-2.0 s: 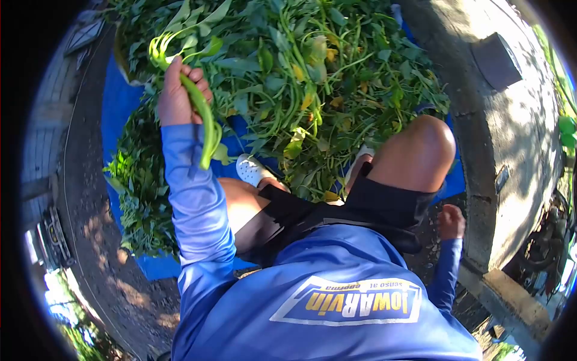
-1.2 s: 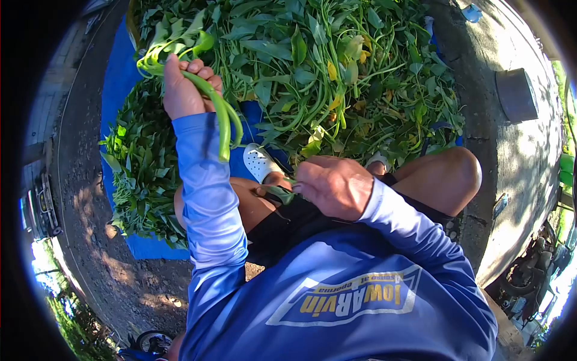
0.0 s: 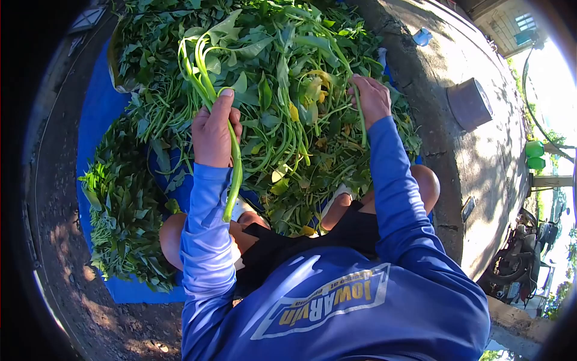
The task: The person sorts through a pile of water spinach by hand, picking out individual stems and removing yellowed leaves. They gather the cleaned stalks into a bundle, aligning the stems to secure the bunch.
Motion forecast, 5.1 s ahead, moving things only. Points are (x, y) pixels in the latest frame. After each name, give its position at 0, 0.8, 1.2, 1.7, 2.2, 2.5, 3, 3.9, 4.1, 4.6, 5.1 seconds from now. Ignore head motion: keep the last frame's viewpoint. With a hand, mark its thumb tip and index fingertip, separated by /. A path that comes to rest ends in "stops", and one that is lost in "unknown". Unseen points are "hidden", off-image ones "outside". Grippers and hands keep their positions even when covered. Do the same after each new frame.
bundle of water spinach stalks: (213, 99) (235, 101) (240, 103) (276, 95) (246, 105) (248, 104) (214, 106) (216, 103) (217, 107) (255, 106) (278, 119)
water spinach stem: (347, 70) (338, 80) (356, 80) (295, 105) hidden hidden hidden hidden hidden hidden hidden
water spinach stem: hidden hidden hidden hidden hidden hidden hidden (385, 55) (411, 92) (353, 88) (294, 117)
yellowed leaf: hidden hidden (363, 91) (313, 91) (282, 117) (277, 127) hidden hidden hidden hidden hidden
left hand: (230, 92)/(231, 109) (253, 97)/(251, 112) (258, 101)/(256, 114) (294, 109)/(297, 113) (249, 98)/(259, 113) (249, 96)/(259, 114) (215, 85)/(223, 104) (228, 89)/(232, 106) (229, 94)/(232, 111) (270, 108)/(276, 116) (297, 122)/(293, 126)
right hand: (356, 79)/(352, 83) (343, 98)/(344, 97) (368, 102)/(360, 103) (303, 126)/(300, 121) (279, 166)/(268, 150) (276, 168)/(273, 158) (353, 124)/(354, 121) (407, 87)/(401, 83) (414, 88)/(414, 78) (350, 105)/(350, 88) (311, 109)/(302, 102)

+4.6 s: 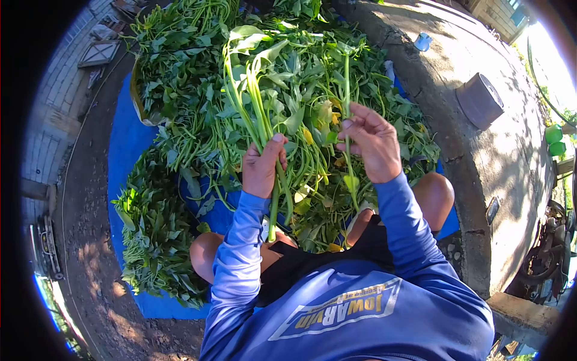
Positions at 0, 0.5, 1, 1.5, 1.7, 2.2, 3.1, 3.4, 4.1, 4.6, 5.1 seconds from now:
bundle of water spinach stalks: (264, 135) (286, 144) (265, 138) (226, 135) (223, 131) (203, 143) (201, 143) (207, 141) (237, 140) (274, 137) (240, 143)
water spinach stem: (347, 108) (300, 141) (296, 160) hidden hidden hidden hidden hidden hidden hidden hidden
water spinach stem: hidden hidden hidden hidden hidden (318, 100) (356, 48) (352, 87) (343, 109) (293, 153) (275, 161)
left hand: (277, 136)/(284, 142) (303, 145)/(301, 149) (279, 130)/(280, 135) (236, 120)/(239, 129) (235, 120)/(238, 130) (211, 127)/(219, 135) (207, 128)/(216, 135) (216, 128)/(223, 136) (253, 132)/(254, 141) (282, 139)/(292, 142) (247, 128)/(252, 137)
right hand: (345, 124)/(345, 108) (313, 132)/(307, 127) (322, 190)/(313, 194) (317, 182)/(322, 172) (296, 154)/(316, 142) (312, 114)/(320, 104) (386, 56)/(375, 62) (380, 93)/(373, 95) (360, 128)/(354, 127) (303, 169)/(301, 163) (312, 190)/(304, 192)

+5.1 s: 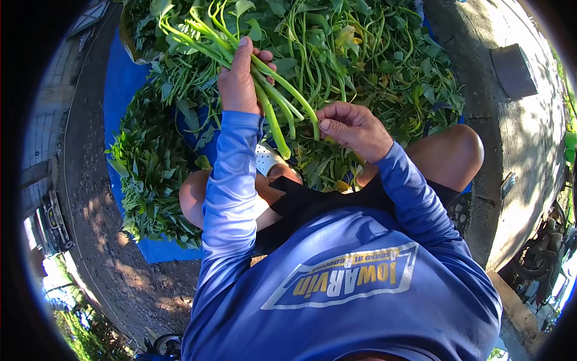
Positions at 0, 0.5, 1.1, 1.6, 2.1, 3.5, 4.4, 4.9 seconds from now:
bundle of water spinach stalks: (234, 60) (206, 55) (211, 58) (224, 61) (233, 55) (265, 56) (202, 64) (210, 60)
water spinach stem: hidden (338, 68) (377, 48) (399, 54) (401, 59) (296, 92) hidden hidden
water spinach stem: hidden hidden hidden hidden hidden hidden (304, 42) (327, 29)
yellowed leaf: hidden hidden hidden hidden hidden hidden (292, 29) (307, 10)
left hand: (243, 40)/(251, 52) (215, 34)/(222, 48) (222, 36)/(230, 51) (240, 41)/(245, 55) (249, 39)/(252, 57) (284, 49)/(284, 53) (219, 44)/(220, 47) (235, 48)/(234, 53)
right hand: (325, 120)/(316, 122) (343, 89)/(346, 83) (376, 75)/(374, 66) (413, 77)/(417, 72) (429, 81)/(427, 70) (319, 120)/(321, 100) (306, 53)/(312, 51) (327, 35)/(331, 31)

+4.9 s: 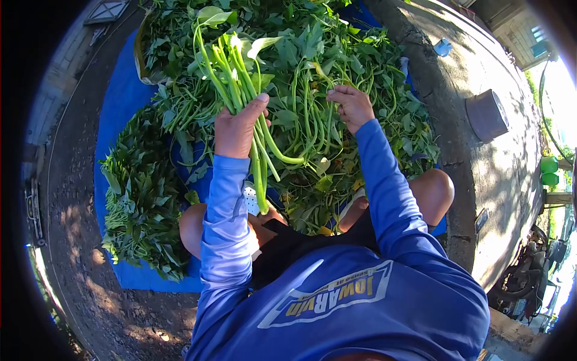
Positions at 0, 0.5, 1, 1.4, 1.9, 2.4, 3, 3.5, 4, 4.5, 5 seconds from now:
bundle of water spinach stalks: (241, 101) (287, 105) (248, 104) (226, 100) (224, 103) (252, 102) (291, 120) (265, 113) (244, 103) (238, 102) (255, 103)
water spinach stem: (330, 88) (309, 96) hidden hidden hidden hidden hidden hidden hidden hidden hidden
water spinach stem: hidden hidden hidden (309, 117) (322, 108) (331, 73) (308, 120) hidden hidden hidden hidden
water spinach stem: hidden hidden hidden hidden hidden hidden hidden hidden (310, 104) (337, 88) (322, 87)
yellowed leaf: (316, 69) (312, 78) (351, 91) hidden hidden hidden hidden hidden hidden hidden hidden
left hand: (265, 96)/(260, 100) (307, 113)/(305, 107) (266, 96)/(260, 96) (246, 89)/(239, 91) (245, 92)/(238, 94) (278, 105)/(273, 103) (309, 124)/(309, 127) (284, 106)/(283, 108) (264, 91)/(259, 93) (259, 95)/(255, 96) (280, 102)/(277, 102)
right hand: (330, 94)/(333, 90) (315, 104)/(310, 108) (338, 115)/(335, 113) (305, 129)/(307, 125) (329, 110)/(326, 109) (343, 113)/(340, 108) (327, 129)/(319, 130) (343, 127)/(333, 126) (311, 120)/(316, 113) (344, 105)/(347, 100) (325, 125)/(327, 119)

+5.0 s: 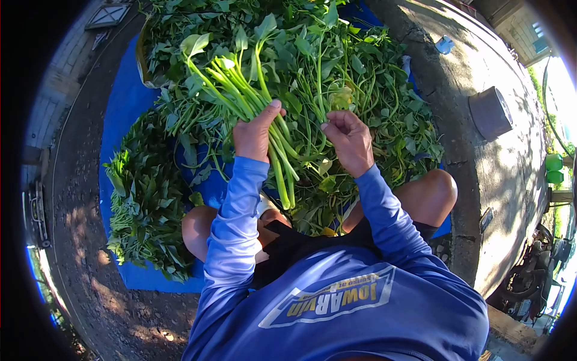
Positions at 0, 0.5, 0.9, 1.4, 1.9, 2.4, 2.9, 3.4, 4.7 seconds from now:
bundle of water spinach stalks: (253, 106) (288, 118) (339, 159) (319, 114) (270, 108) (248, 107) (242, 108) (236, 111) (248, 109)
water spinach stem: (320, 88) (308, 99) hidden hidden hidden hidden hidden hidden hidden
water spinach stem: hidden hidden hidden hidden hidden (332, 123) (329, 111) (309, 111) (282, 154)
left hand: (277, 105)/(275, 105) (308, 131)/(305, 128) (344, 189)/(340, 172) (327, 141)/(296, 112) (291, 118)/(281, 127) (271, 107)/(265, 119) (260, 111)/(256, 124) (255, 107)/(253, 120) (271, 115)/(267, 119)
right hand: (324, 127)/(327, 120) (335, 129)/(328, 96) (347, 145)/(331, 135) (333, 102)/(322, 97) (294, 130)/(296, 111) (332, 135)/(335, 136) (334, 118)/(329, 113) (330, 162)/(315, 130) (317, 160)/(322, 159)

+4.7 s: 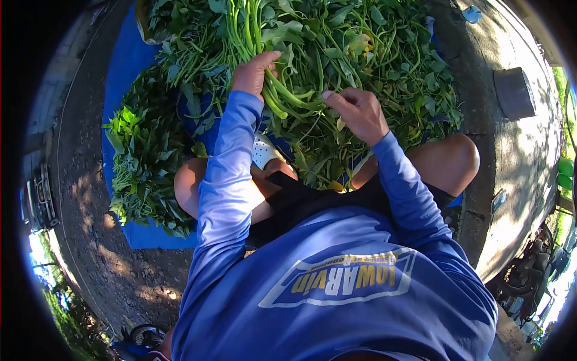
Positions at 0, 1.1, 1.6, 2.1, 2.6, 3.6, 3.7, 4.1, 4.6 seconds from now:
bundle of water spinach stalks: (252, 47) (248, 42) (257, 45) (284, 51) (257, 49) (245, 36) (247, 35) (246, 36) (253, 38)
water spinach stem: hidden (350, 66) (366, 47) (318, 43) hidden hidden hidden hidden hidden
left hand: (277, 53)/(273, 58) (273, 47)/(267, 51) (282, 54)/(278, 60) (307, 65)/(295, 69) (279, 58)/(275, 59) (271, 43)/(265, 44) (273, 43)/(268, 43) (273, 45)/(268, 44) (276, 47)/(272, 46)
right hand: (328, 102)/(334, 103) (355, 74)/(359, 71) (376, 55)/(377, 62) (334, 62)/(333, 63) (322, 106)/(321, 100) (356, 48)/(360, 42) (361, 51)/(367, 48) (365, 52)/(374, 48) (361, 57)/(361, 56)

